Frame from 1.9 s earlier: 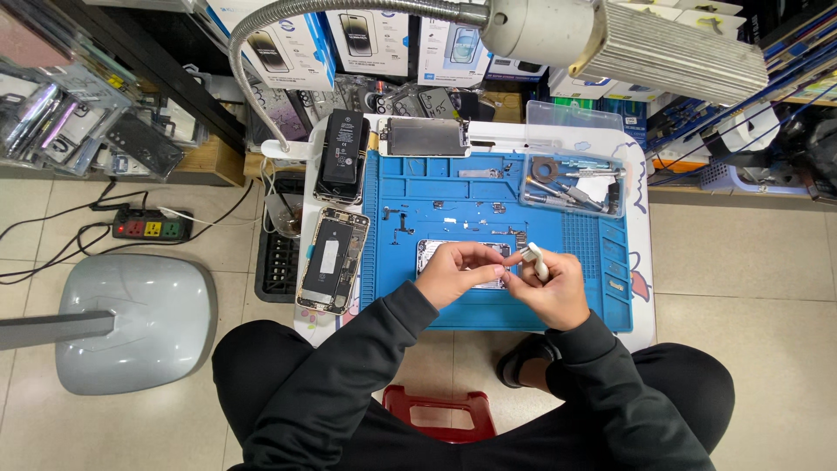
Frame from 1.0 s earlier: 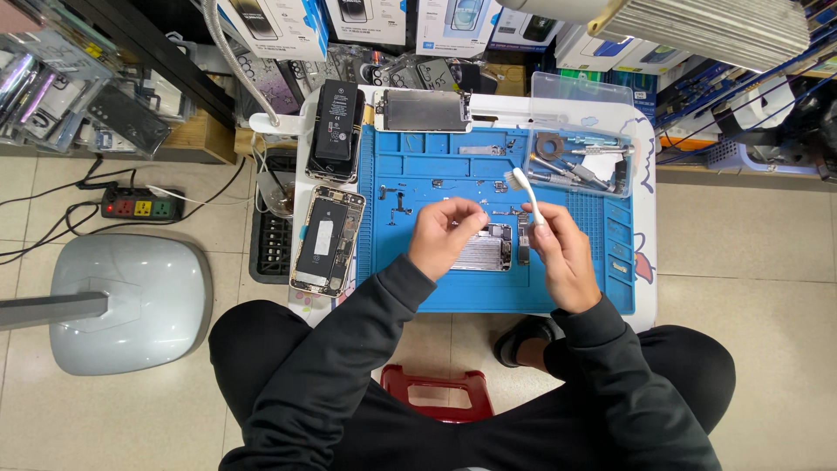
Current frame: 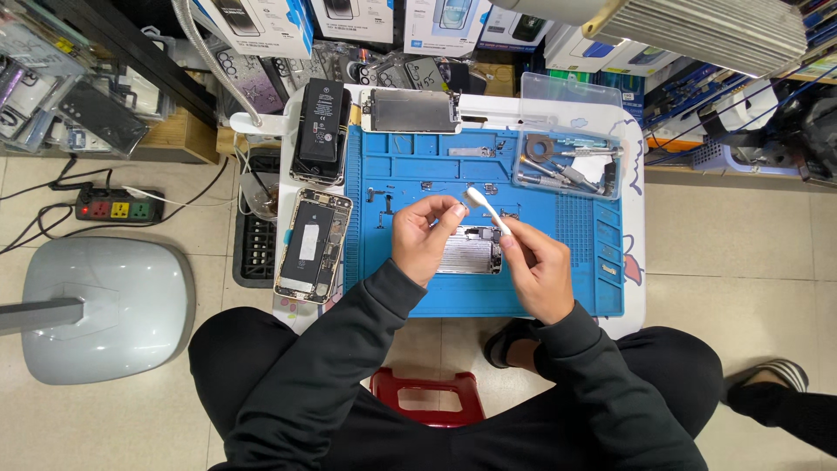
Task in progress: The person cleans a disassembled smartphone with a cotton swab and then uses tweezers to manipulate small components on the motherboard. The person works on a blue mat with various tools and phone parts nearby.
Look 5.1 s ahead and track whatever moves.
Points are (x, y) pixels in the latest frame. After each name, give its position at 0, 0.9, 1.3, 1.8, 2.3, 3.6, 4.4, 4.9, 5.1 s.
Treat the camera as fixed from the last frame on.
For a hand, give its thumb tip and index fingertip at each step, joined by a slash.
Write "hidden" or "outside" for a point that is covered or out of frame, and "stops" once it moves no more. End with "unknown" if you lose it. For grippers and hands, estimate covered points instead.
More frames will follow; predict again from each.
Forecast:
white and pink toothbrush: (506, 232) (509, 237) (513, 239) (517, 237) (531, 246) (539, 261) (528, 261) (511, 242) (521, 237)
tiny metal phone part: (466, 207) (458, 201) (460, 204) (479, 222) (503, 253) (496, 248) (493, 253) (462, 209) (463, 210)
left hand: (464, 207)/(463, 206) (456, 201)/(457, 200) (459, 206)/(459, 205) (475, 219)/(475, 222) (502, 248)/(497, 251) (495, 246)/(503, 257) (497, 254)/(499, 255) (462, 211)/(462, 213) (460, 210)/(460, 213)
right hand: (507, 234)/(492, 218) (509, 239)/(494, 227) (509, 241)/(494, 231) (512, 239)/(496, 237) (501, 252)/(495, 247) (502, 256)/(502, 247) (499, 261)/(496, 252) (516, 242)/(495, 238) (523, 238)/(505, 233)

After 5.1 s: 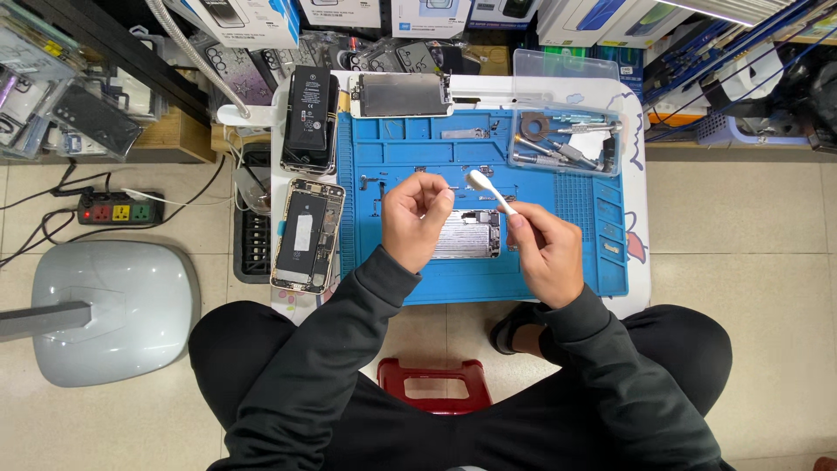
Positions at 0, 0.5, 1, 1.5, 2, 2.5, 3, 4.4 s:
white and pink toothbrush: (513, 213) (509, 216) (505, 215) (496, 222) (497, 215) (488, 220) (458, 230) (349, 170)
tiny metal phone part: (452, 190) (453, 194) (452, 193) (446, 193) (442, 188) (444, 188) (344, 155) (429, 197)
left hand: (450, 190)/(450, 193) (452, 196)/(453, 200) (448, 198)/(448, 202) (443, 195)/(446, 199) (439, 191)/(443, 194) (439, 191)/(446, 193) (346, 161)/(343, 156) (426, 197)/(419, 193)
right hand: (515, 214)/(497, 210) (512, 217)/(495, 212) (508, 216)/(494, 212) (500, 219)/(486, 215) (501, 216)/(484, 212) (490, 221)/(474, 214) (453, 247)/(462, 220) (451, 212)/(442, 193)

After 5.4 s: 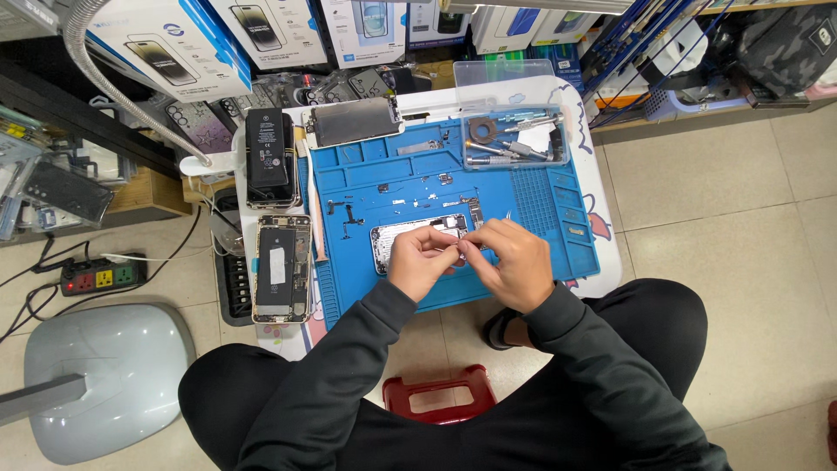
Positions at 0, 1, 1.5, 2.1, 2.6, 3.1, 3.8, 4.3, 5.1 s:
curved metal tweezers: (518, 249) (518, 249) (518, 249) (518, 249) (519, 229) (502, 227) (489, 236) stops
tiny metal phone part: (460, 243) (463, 249) (466, 239) (426, 215) (421, 216) (438, 222) (449, 229) stops
left hand: (461, 251)/(460, 242) (460, 253)/(463, 244) (463, 241)/(467, 234) (425, 220)/(428, 216) (416, 221)/(420, 217) (431, 228)/(435, 226) (440, 230)/(444, 230) (440, 231)/(444, 231) (437, 237)/(442, 231)
right hand: (464, 241)/(464, 246) (467, 248)/(465, 250) (470, 237)/(471, 241) (510, 225)/(520, 224) (512, 228)/(517, 225) (496, 224)/(486, 207) (479, 229)/(471, 233) (479, 231)/(472, 233) (475, 235)/(467, 237)

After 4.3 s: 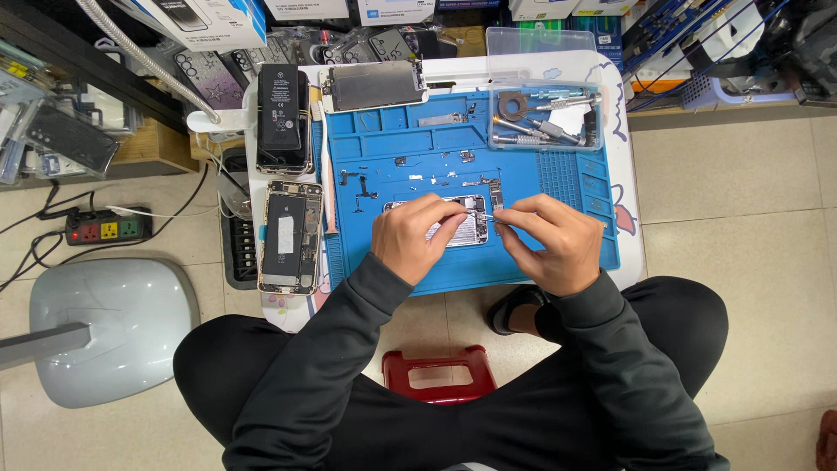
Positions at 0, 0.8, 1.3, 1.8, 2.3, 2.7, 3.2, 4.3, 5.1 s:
curved metal tweezers: (513, 222) (509, 225) (467, 243) (454, 246) (455, 251) (454, 249) (453, 249) (455, 248) (480, 221)
left hand: (460, 212)/(464, 213) (456, 218)/(462, 213) (398, 252)/(403, 208) (397, 252)/(406, 199) (399, 248)/(409, 206) (397, 248)/(408, 213) (389, 236)/(407, 219) (392, 241)/(410, 216) (394, 244)/(415, 202)
right hand: (502, 216)/(495, 218) (497, 219)/(490, 221) (450, 239)/(447, 240) (436, 244)/(433, 245) (436, 250)/(435, 249) (434, 248)/(433, 249) (433, 247)/(433, 250) (435, 248)/(434, 250) (463, 220)/(462, 205)

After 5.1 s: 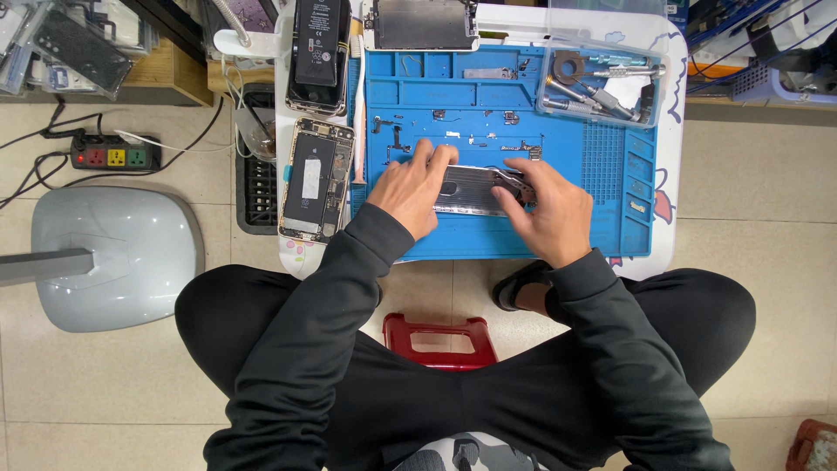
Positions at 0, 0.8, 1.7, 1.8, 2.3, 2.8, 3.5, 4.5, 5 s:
curved metal tweezers: (522, 187) (510, 179) (552, 173) (554, 173) (558, 176) (543, 186) (538, 180) (502, 195) (483, 196)
thin black phone part: hidden hidden hidden hidden hidden (459, 158) (494, 185) (464, 190) (444, 193)
left hand: (420, 202)/(450, 160) (420, 210)/(438, 163) (378, 134)/(374, 126) (377, 131)/(373, 126) (378, 116)/(375, 121) (452, 163)/(455, 159) (485, 194)/(487, 176) (453, 192)/(462, 182) (421, 185)/(432, 173)
right hand: (502, 184)/(503, 168) (500, 182)/(493, 160) (535, 167)/(533, 150) (538, 169)/(537, 151) (541, 172)/(540, 154) (517, 181)/(513, 166) (509, 176)/(510, 187) (471, 203)/(472, 183) (467, 195)/(461, 189)

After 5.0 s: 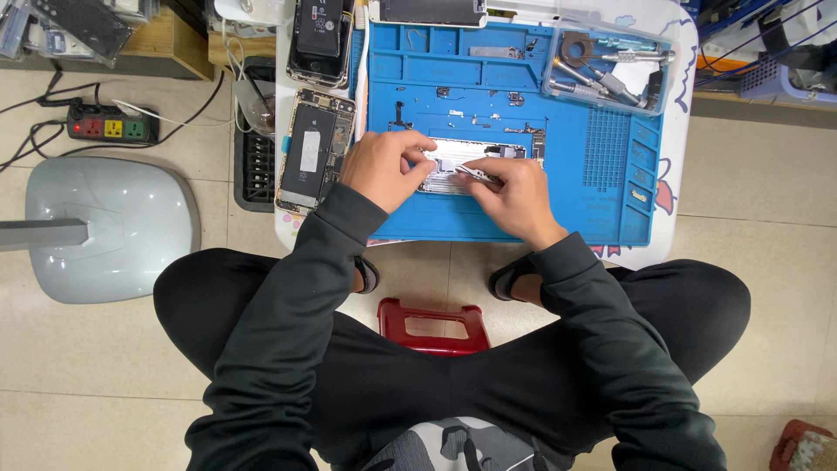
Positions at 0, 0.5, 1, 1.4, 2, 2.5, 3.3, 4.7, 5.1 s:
curved metal tweezers: (484, 178) (473, 181) (470, 186) (469, 187) (468, 188) (469, 189) (468, 188) stops
thin black phone part: (445, 173) (435, 184) (433, 188) (433, 189) hidden hidden hidden hidden hidden
left hand: (422, 164)/(433, 152) (412, 191)/(416, 185) (416, 192)/(424, 185) stops
right hand: (468, 176)/(462, 169) (458, 182)/(454, 174) (457, 186)/(450, 180) (458, 188)/(451, 182) (460, 192)/(450, 183) (461, 193)/(449, 184) (460, 196)/(449, 184) (458, 200)/(457, 188) (455, 200)/(454, 191)

